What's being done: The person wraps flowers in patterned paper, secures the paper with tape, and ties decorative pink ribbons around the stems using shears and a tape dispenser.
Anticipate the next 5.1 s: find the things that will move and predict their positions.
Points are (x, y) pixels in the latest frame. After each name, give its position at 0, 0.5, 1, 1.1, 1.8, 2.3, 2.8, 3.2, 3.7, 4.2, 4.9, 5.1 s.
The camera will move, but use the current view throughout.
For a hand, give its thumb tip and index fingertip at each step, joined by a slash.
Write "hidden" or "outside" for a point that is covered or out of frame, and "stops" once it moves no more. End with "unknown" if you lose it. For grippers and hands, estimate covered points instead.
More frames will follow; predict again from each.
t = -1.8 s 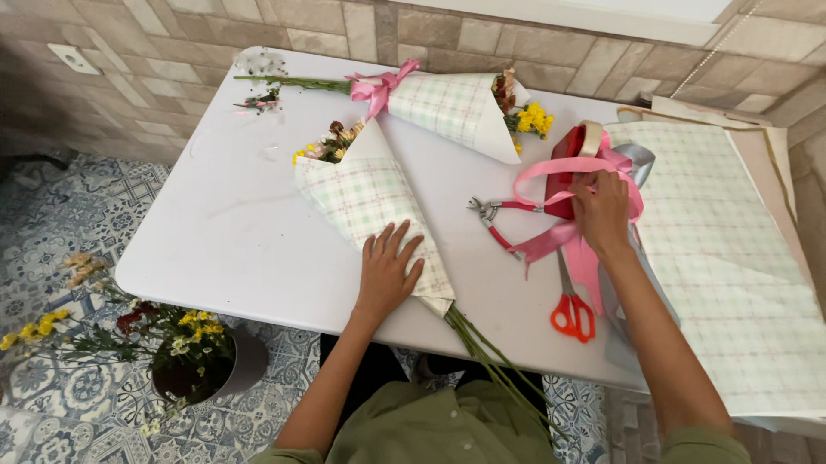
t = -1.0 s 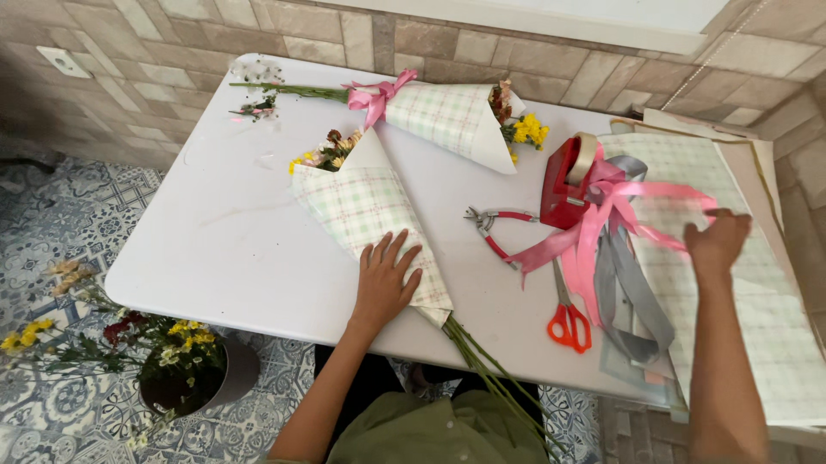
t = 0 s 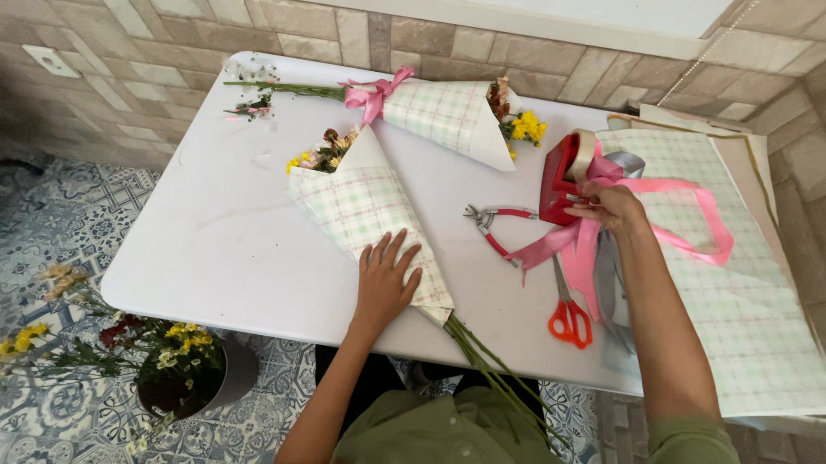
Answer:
bouquet wrapped in plaid paper: (364, 211) (364, 211) (364, 211) (364, 211) (364, 211) (368, 213) (369, 212) (372, 212) (380, 212) (379, 210) (383, 198) (384, 197)
left hand: (419, 271)/(420, 249) (419, 271)/(420, 250) (418, 272)/(419, 250) (418, 271)/(419, 251) (419, 272)/(417, 249) (405, 262)/(408, 241) (394, 257)/(342, 244) (384, 257)/(348, 252) (397, 274)/(362, 273) (387, 282)/(377, 280) (392, 272)/(364, 275) (394, 268)/(368, 264)
right hand: (586, 185)/(588, 190) (584, 204)/(583, 204) (581, 215)/(586, 212) (577, 218)/(582, 216) (548, 226)/(544, 228) (426, 260)/(450, 231) (414, 264)/(432, 226) (421, 265)/(435, 225) (425, 262)/(438, 225) (427, 260)/(443, 223) (431, 260)/(456, 208) (427, 262)/(456, 204)

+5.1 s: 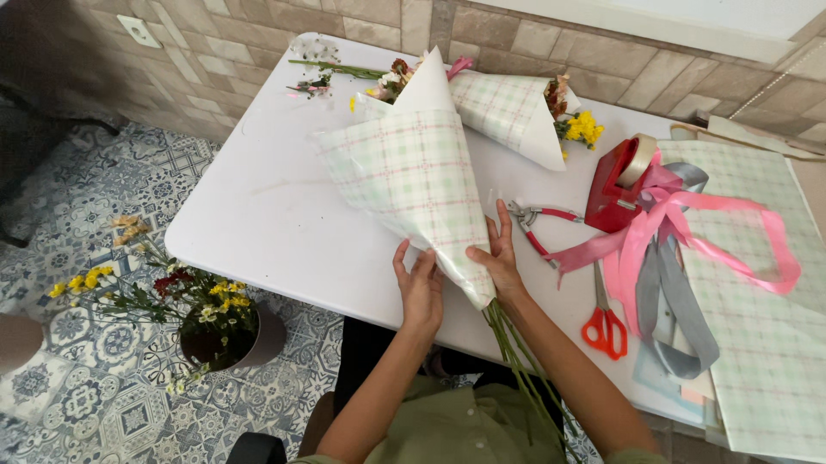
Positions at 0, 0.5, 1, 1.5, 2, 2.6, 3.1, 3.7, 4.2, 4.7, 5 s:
bouquet wrapped in plaid paper: (429, 183) (423, 182) (422, 192) (428, 195) (431, 150) (449, 200) stops
left hand: (429, 254)/(404, 248) (424, 257)/(417, 234) (461, 255)/(426, 237) (464, 267)/(448, 254) (454, 231)/(433, 206) (436, 244)/(455, 205) (434, 237)/(443, 220) (435, 238)/(442, 222) stops
right hand: (464, 251)/(499, 197) (460, 256)/(495, 198) (465, 247)/(490, 203) (463, 246)/(482, 206) (490, 235)/(537, 168) (478, 250)/(475, 213) (478, 223)/(481, 225) (465, 225)/(478, 228) (464, 228)/(490, 223) (466, 276)/(478, 233) (470, 265)/(477, 228)

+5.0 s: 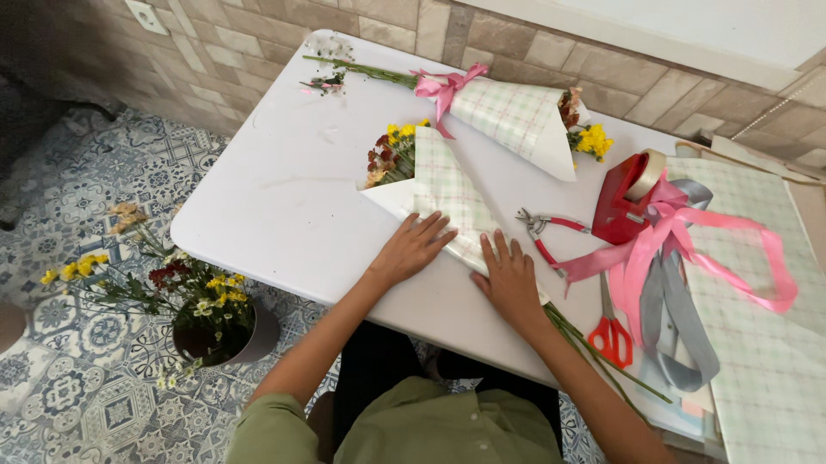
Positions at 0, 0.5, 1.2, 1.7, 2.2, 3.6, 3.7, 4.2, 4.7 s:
bouquet wrapped in plaid paper: (454, 210) (451, 203) (474, 205) (471, 219) (482, 220) (497, 226) stops
short dusty pink ribbon: (592, 263) (592, 263) (592, 263) (592, 263) (592, 263) (643, 252) (638, 268) (565, 232) (594, 229)
left hand: (439, 247)/(453, 236) (449, 251)/(419, 242) (544, 267)/(527, 227) (543, 269)/(524, 233) (538, 271)/(514, 240) (613, 261)/(611, 260) (609, 282)/(617, 279) (483, 254)/(479, 244) (507, 263)/(488, 270)
right hand: (473, 276)/(482, 240) (485, 268)/(481, 236) (543, 256)/(531, 262) (538, 267)/(526, 267) (525, 271)/(523, 264) (680, 273)/(686, 278) (640, 270)/(622, 276) (651, 218)/(656, 233) (594, 238)/(594, 232)

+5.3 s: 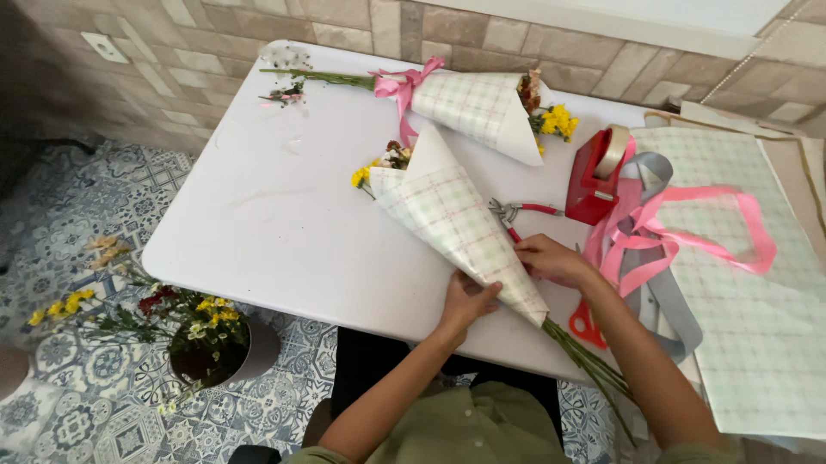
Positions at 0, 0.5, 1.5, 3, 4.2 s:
short dusty pink ribbon: (596, 241) (599, 236) (499, 262) (496, 234) (511, 214)
left hand: (501, 285)/(470, 274) (496, 277)/(481, 256) (427, 202)/(437, 214) (514, 177)/(521, 142) (533, 154)/(532, 144)
right hand: (525, 255)/(521, 255) (514, 225)/(508, 244) (579, 229)/(587, 239) (613, 211)/(632, 199) (557, 157)/(550, 154)

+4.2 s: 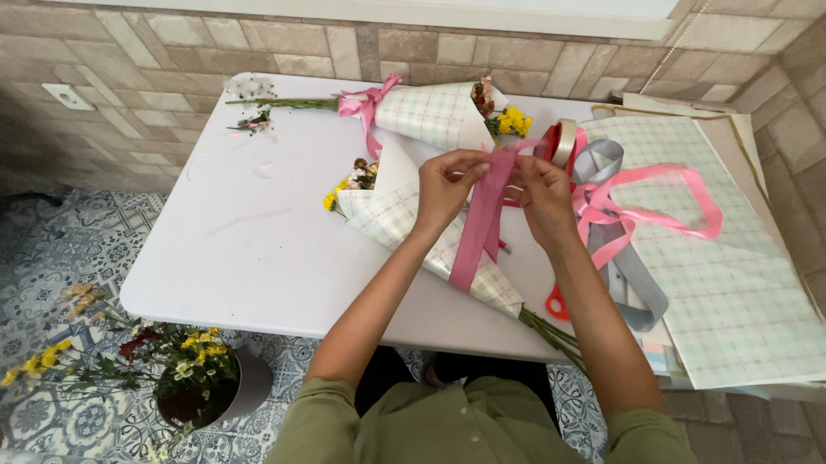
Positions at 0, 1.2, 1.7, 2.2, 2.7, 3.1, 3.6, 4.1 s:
short dusty pink ribbon: (480, 226) (465, 249) (463, 259) (464, 261) (467, 257) (471, 261) (470, 265) (478, 266)
left hand: (492, 166)/(490, 156) (461, 259)/(450, 248) (462, 263)/(458, 258) (459, 267)/(464, 263) (477, 267)/(474, 271) (472, 263)/(467, 276) (470, 262)/(467, 277) (477, 268)/(471, 269)
right hand: (515, 166)/(508, 164) (488, 200)/(490, 182) (491, 265)/(467, 244) (487, 268)/(478, 245) (488, 264)/(478, 246) (481, 282)/(486, 269) (484, 279)/(485, 278) (506, 259)/(514, 266)

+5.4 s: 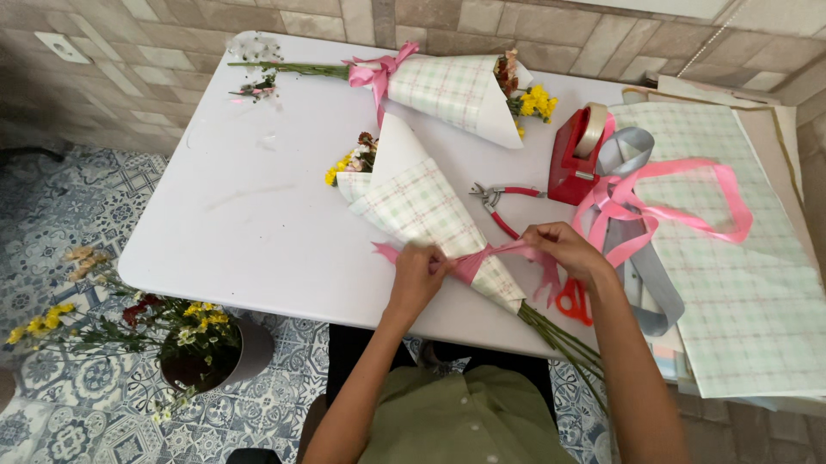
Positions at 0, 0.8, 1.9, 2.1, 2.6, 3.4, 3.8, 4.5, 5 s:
left hand: (453, 266)/(441, 268) (485, 241)/(486, 233) (477, 239)/(468, 236) (479, 246)/(470, 244) (464, 248)/(469, 255) (469, 245)/(470, 245) (469, 244)/(467, 242) (460, 239)/(457, 241) (454, 239)/(453, 236)
right hand: (527, 239)/(533, 252) (485, 236)/(484, 223) (482, 240)/(481, 234) (486, 232)/(486, 231) (472, 234)/(473, 233) (492, 259)/(488, 251) (487, 246)/(487, 238) (508, 270)/(497, 264) (525, 275)/(519, 272)

